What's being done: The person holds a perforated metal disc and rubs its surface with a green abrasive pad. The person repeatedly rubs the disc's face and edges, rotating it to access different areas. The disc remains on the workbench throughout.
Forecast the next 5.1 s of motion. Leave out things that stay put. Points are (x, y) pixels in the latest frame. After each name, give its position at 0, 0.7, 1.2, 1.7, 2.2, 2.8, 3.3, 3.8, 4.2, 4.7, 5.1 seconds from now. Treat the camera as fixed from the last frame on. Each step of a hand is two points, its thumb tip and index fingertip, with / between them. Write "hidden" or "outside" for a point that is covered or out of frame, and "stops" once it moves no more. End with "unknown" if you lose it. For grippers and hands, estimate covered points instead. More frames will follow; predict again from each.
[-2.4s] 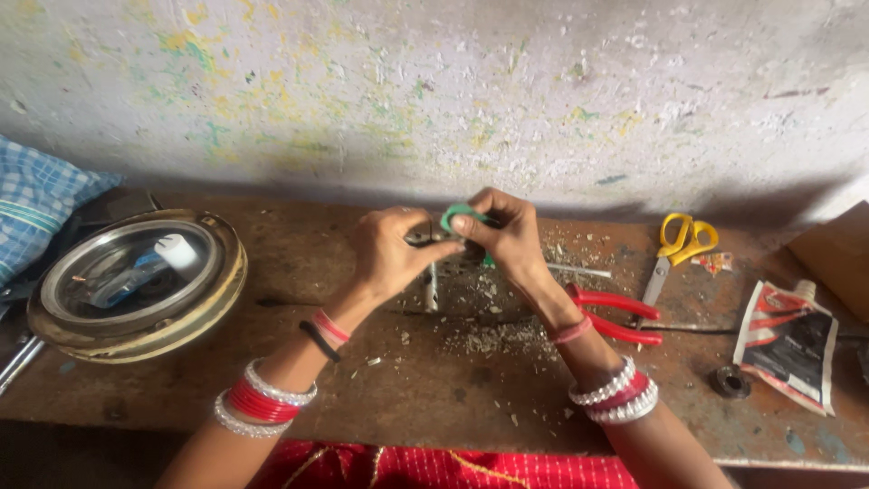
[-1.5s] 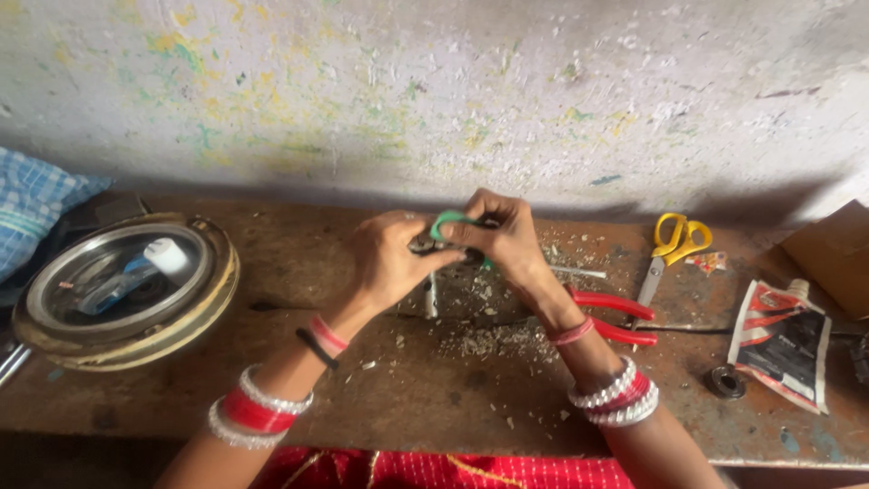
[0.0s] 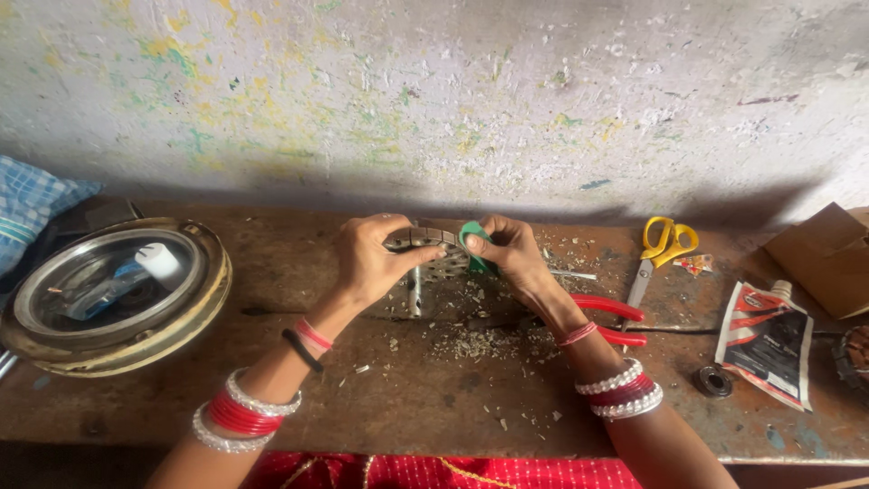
green abrasive pad: (475, 243) (464, 237) (462, 232) (467, 237) (477, 246) (496, 226) (467, 242) (474, 246) (469, 247) (469, 247) (444, 236)
right hand: (464, 237)/(472, 241) (462, 241)/(469, 243) (462, 238)/(466, 241) (465, 239)/(469, 244) (466, 242)/(475, 247) (491, 219)/(495, 230) (461, 239)/(467, 243) (467, 239)/(478, 247) (462, 245)/(473, 247) (463, 245)/(475, 246) (445, 242)/(452, 239)

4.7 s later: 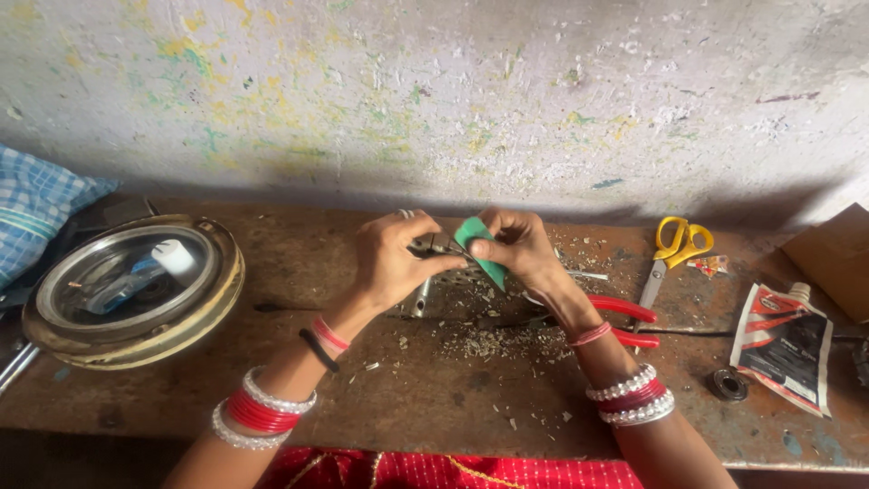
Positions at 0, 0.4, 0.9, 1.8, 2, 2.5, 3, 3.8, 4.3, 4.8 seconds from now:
perforated metal disc with shaft: (433, 268) (433, 267) (431, 264) (422, 250) (429, 258) stops
green abrasive pad: (479, 247) (455, 236) (465, 236) (475, 245) (474, 238) (479, 231) (479, 233) (483, 236) (485, 240) (492, 241)
left hand: (460, 259)/(439, 239) (458, 257)/(443, 235) (454, 253)/(438, 230) (438, 237)/(421, 224) (446, 248)/(428, 234) (460, 242)/(442, 222) (457, 240)/(442, 230) (461, 248)/(441, 232) (453, 244)/(436, 233) (455, 248)/(436, 237)
right hand: (474, 245)/(485, 246) (455, 242)/(463, 238) (463, 240)/(469, 239) (470, 242)/(475, 244) (471, 240)/(472, 237) (476, 232)/(479, 233) (477, 230)/(480, 235) (480, 238)/(486, 242) (476, 240)/(483, 242) (485, 241)/(489, 244)

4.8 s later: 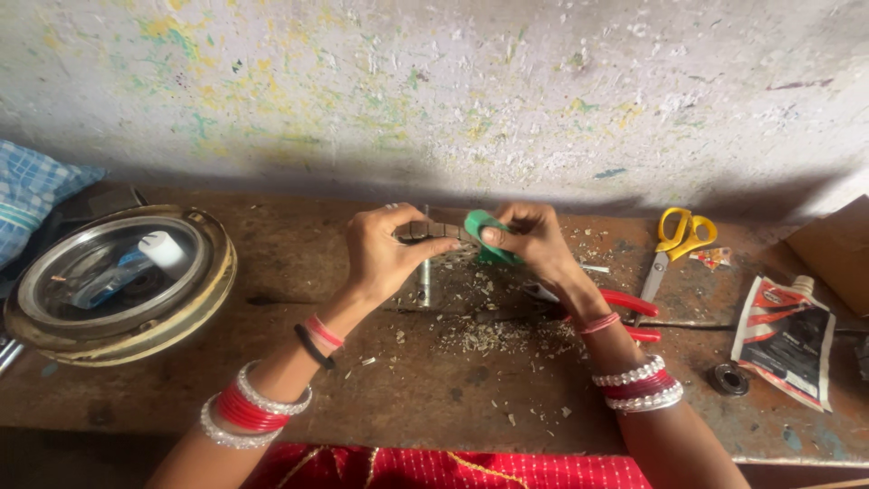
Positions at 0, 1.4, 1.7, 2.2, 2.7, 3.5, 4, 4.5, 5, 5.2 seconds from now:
green abrasive pad: (489, 234) (479, 236) (464, 229) (478, 232) (484, 236) (468, 230) (468, 230) (482, 228) (442, 213) (471, 228)
left hand: (451, 241)/(432, 229) (446, 241)/(431, 230) (450, 249)/(431, 232) (443, 236)/(426, 225) (443, 237)/(427, 225) (442, 237)/(424, 228) (439, 235)/(424, 227) (430, 220)/(423, 215) (447, 235)/(438, 219) (441, 232)/(430, 219)
right hand: (482, 233)/(486, 237) (477, 237)/(480, 238) (467, 235)/(470, 235) (476, 233)/(478, 234) (477, 236)/(480, 237) (470, 232)/(472, 234) (469, 228)/(468, 229) (479, 226)/(473, 222) (453, 220)/(450, 221) (469, 227)/(472, 230)

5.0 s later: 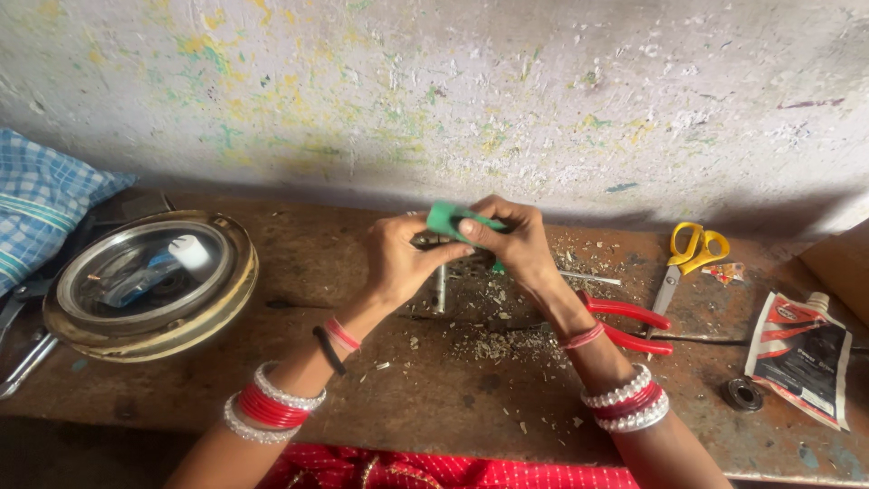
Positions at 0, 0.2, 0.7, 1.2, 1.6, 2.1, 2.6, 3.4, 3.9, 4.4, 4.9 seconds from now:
green abrasive pad: (459, 223) (487, 238) (495, 240) (494, 242) (492, 242) (490, 241) (498, 249) (491, 241) (494, 244) stops
right hand: (470, 230)/(467, 231) (485, 237)/(488, 240) (490, 237)/(496, 241) (491, 242)/(494, 244) (489, 245)/(494, 249) (489, 243)/(494, 247) (490, 250)/(495, 252) (488, 242)/(491, 244) (491, 245)/(495, 250) stops

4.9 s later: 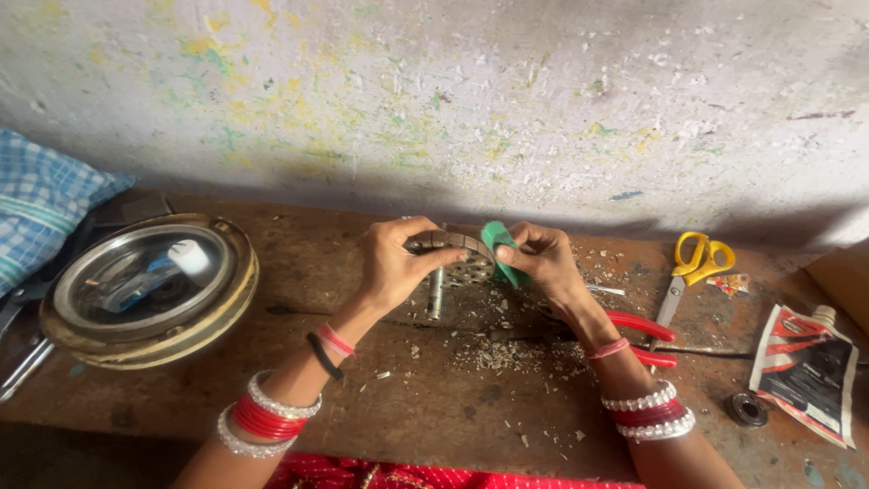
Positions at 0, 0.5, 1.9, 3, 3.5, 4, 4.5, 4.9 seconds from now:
green abrasive pad: (502, 251) (498, 249) (493, 250) (483, 244) (492, 250) (494, 248) (498, 249) (489, 246)

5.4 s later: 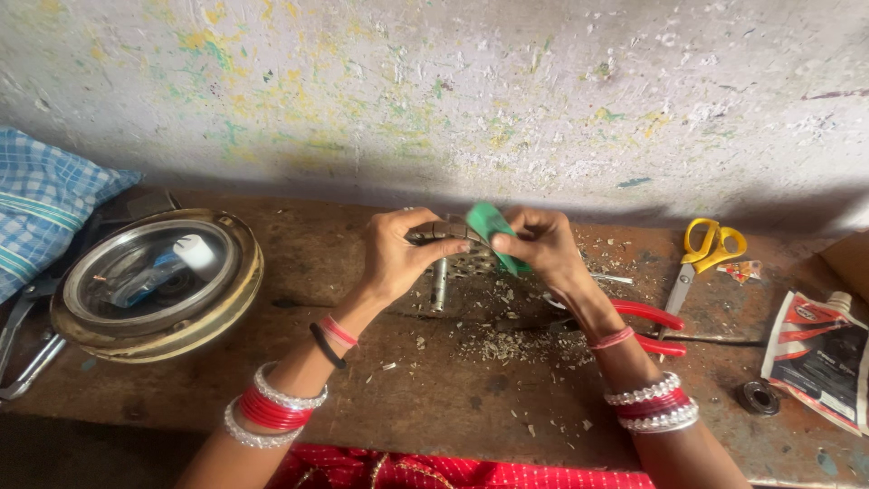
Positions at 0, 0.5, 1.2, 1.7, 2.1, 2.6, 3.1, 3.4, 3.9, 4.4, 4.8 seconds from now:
green abrasive pad: (496, 236) (499, 236) (512, 227) (509, 227) (496, 229) (482, 228) (482, 228) (452, 217) (490, 240) (495, 243) (448, 213)
left hand: (460, 242)/(452, 232) (455, 238)/(445, 228) (433, 224)/(423, 220) (456, 239)/(454, 227) (454, 236)/(437, 227) (460, 235)/(426, 224) (459, 235)/(425, 226) (464, 245)/(443, 214) (462, 239)/(429, 223) (459, 240)/(424, 227) (461, 243)/(439, 209)
right hand: (494, 239)/(500, 244) (496, 240)/(502, 246) (511, 231)/(517, 237) (509, 230)/(511, 232) (502, 232)/(500, 234) (483, 231)/(495, 240) (481, 229)/(486, 237) (460, 224)/(471, 229) (487, 238)/(496, 245) (491, 239)/(494, 246) (454, 216)/(461, 225)

